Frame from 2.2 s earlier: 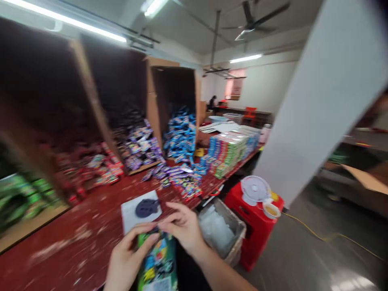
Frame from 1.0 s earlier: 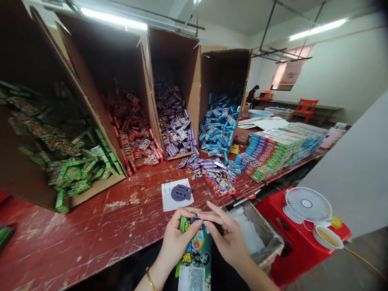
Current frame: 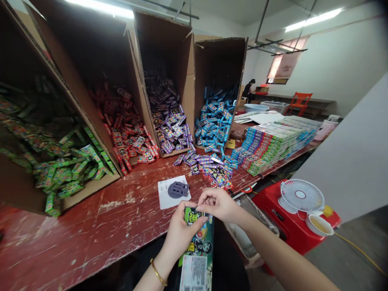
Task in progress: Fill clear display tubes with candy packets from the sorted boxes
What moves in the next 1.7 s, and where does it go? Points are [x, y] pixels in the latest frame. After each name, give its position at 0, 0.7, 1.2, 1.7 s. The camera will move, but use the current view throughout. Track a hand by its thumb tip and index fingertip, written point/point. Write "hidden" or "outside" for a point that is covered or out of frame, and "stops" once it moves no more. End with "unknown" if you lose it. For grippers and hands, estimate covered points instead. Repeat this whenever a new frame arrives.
filled clear candy display tube with green label: [198, 250] [183, 205] [245, 146] hidden
right hand: [196, 211]/[200, 208] [197, 208]/[191, 208] [247, 151]/[243, 147] [216, 165]/[212, 164]

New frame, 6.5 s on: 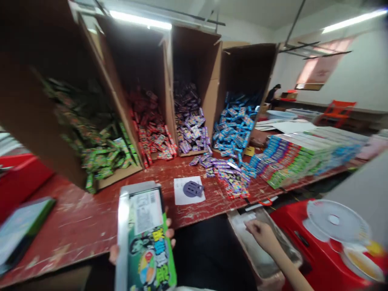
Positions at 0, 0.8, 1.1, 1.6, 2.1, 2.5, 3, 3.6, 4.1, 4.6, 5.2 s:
stack of flat clear display sleeves: [145, 240] [158, 230] [156, 214] [145, 207] [147, 208] [139, 212] [136, 205] stops
clear display tube with green and black label: hidden [173, 220] [197, 233] [199, 232] [156, 244] [154, 245] [165, 241] [168, 244] [184, 247] [173, 233] [185, 227]
left hand: [117, 247]/[160, 216] [145, 217]/[168, 211] [142, 208]/[157, 204] [138, 207]/[134, 198] [132, 208]/[125, 200] [128, 213]/[129, 202] [164, 224]/[166, 201] [172, 219]/[179, 216] [161, 237]/[145, 242] [177, 206]/[176, 220] [184, 200]/[185, 207]
right hand: [245, 223]/[243, 231] [181, 192]/[184, 194] [205, 208]/[205, 210] [208, 212]/[208, 214] [138, 224]/[140, 214] [148, 210]/[157, 192] [173, 207]/[179, 181] [182, 213]/[179, 201] [210, 215]/[212, 223] [201, 205]/[202, 193] [195, 198]/[200, 203]

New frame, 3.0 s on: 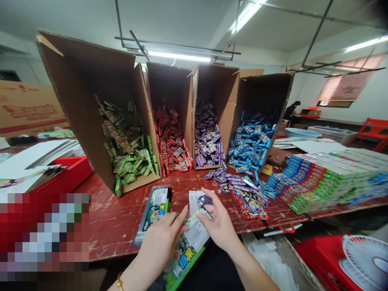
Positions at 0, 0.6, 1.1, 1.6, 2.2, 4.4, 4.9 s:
clear display tube with green and black label: [189, 247] [192, 249] [207, 255] [197, 240] [207, 236] hidden hidden
left hand: [187, 231]/[189, 210] [196, 227]/[201, 225] [186, 241]/[172, 243] [200, 214]/[199, 228] [207, 210]/[207, 218] unknown
right hand: [197, 215]/[201, 192] [206, 222]/[203, 210] [232, 229]/[233, 237] [223, 218]/[223, 206] [217, 209]/[221, 216] unknown

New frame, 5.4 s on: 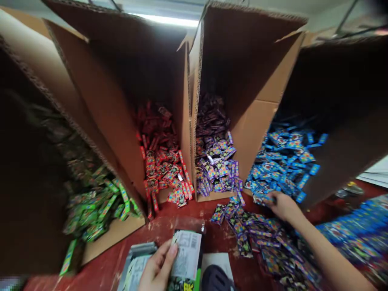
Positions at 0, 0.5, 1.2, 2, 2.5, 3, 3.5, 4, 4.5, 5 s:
clear display tube with green and black label: hidden [204, 284] outside [204, 257] [202, 268] [199, 279] [179, 276] [174, 284] outside outside
blue candy packet: [262, 198] [223, 231] [222, 231] hidden hidden hidden hidden hidden hidden hidden
purple candy packet: hidden hidden hidden hidden [220, 182] [195, 240] hidden hidden hidden hidden
red candy packet: hidden hidden hidden hidden hidden hidden [173, 197] [174, 238] [178, 247] [176, 245]
right hand: [261, 198]/[267, 199] [230, 228]/[228, 212] [223, 224]/[223, 218] [209, 244]/[210, 240] [217, 180]/[220, 175] [200, 242]/[198, 239] [174, 200]/[169, 200] [177, 236]/[173, 228] [179, 240]/[179, 238] [176, 238]/[180, 237]

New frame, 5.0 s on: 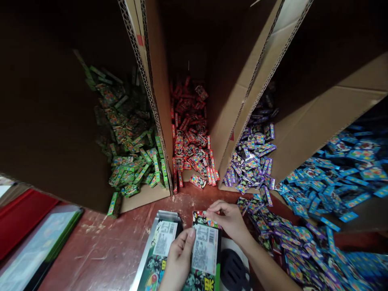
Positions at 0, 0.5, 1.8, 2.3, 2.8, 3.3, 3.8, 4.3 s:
clear display tube with green and black label: [204, 257] [207, 258] [200, 252] [190, 248] [181, 245] [218, 271] [214, 276] [209, 284]
red candy packet: [205, 219] [212, 212] hidden hidden hidden hidden hidden hidden
green candy packet: hidden hidden hidden hidden [177, 208] [220, 209] [215, 231] hidden
left hand: [196, 231]/[203, 237] [202, 232]/[209, 236] [189, 234]/[198, 238] unknown
right hand: [206, 213]/[208, 214] [218, 212]/[210, 202] [202, 232]/[197, 230] [154, 198]/[154, 189] [177, 207]/[183, 196] [225, 213]/[219, 199] [218, 239]/[214, 229] [218, 247]/[217, 238]

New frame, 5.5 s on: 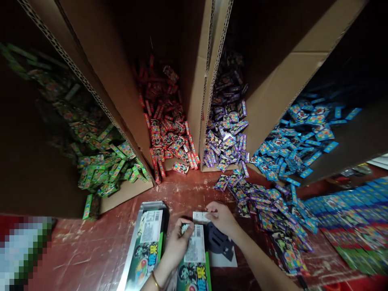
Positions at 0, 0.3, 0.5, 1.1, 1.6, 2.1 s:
left hand: [194, 223]/[192, 227] [195, 222]/[193, 225] [195, 222]/[193, 226] [195, 222]/[193, 225] [200, 227]/[194, 221] [202, 233]/[196, 218]
right hand: [209, 214]/[207, 210] [203, 214]/[202, 216] [206, 217]/[203, 220] [199, 214]/[195, 200] [196, 221]/[195, 200] [197, 218]/[193, 207]

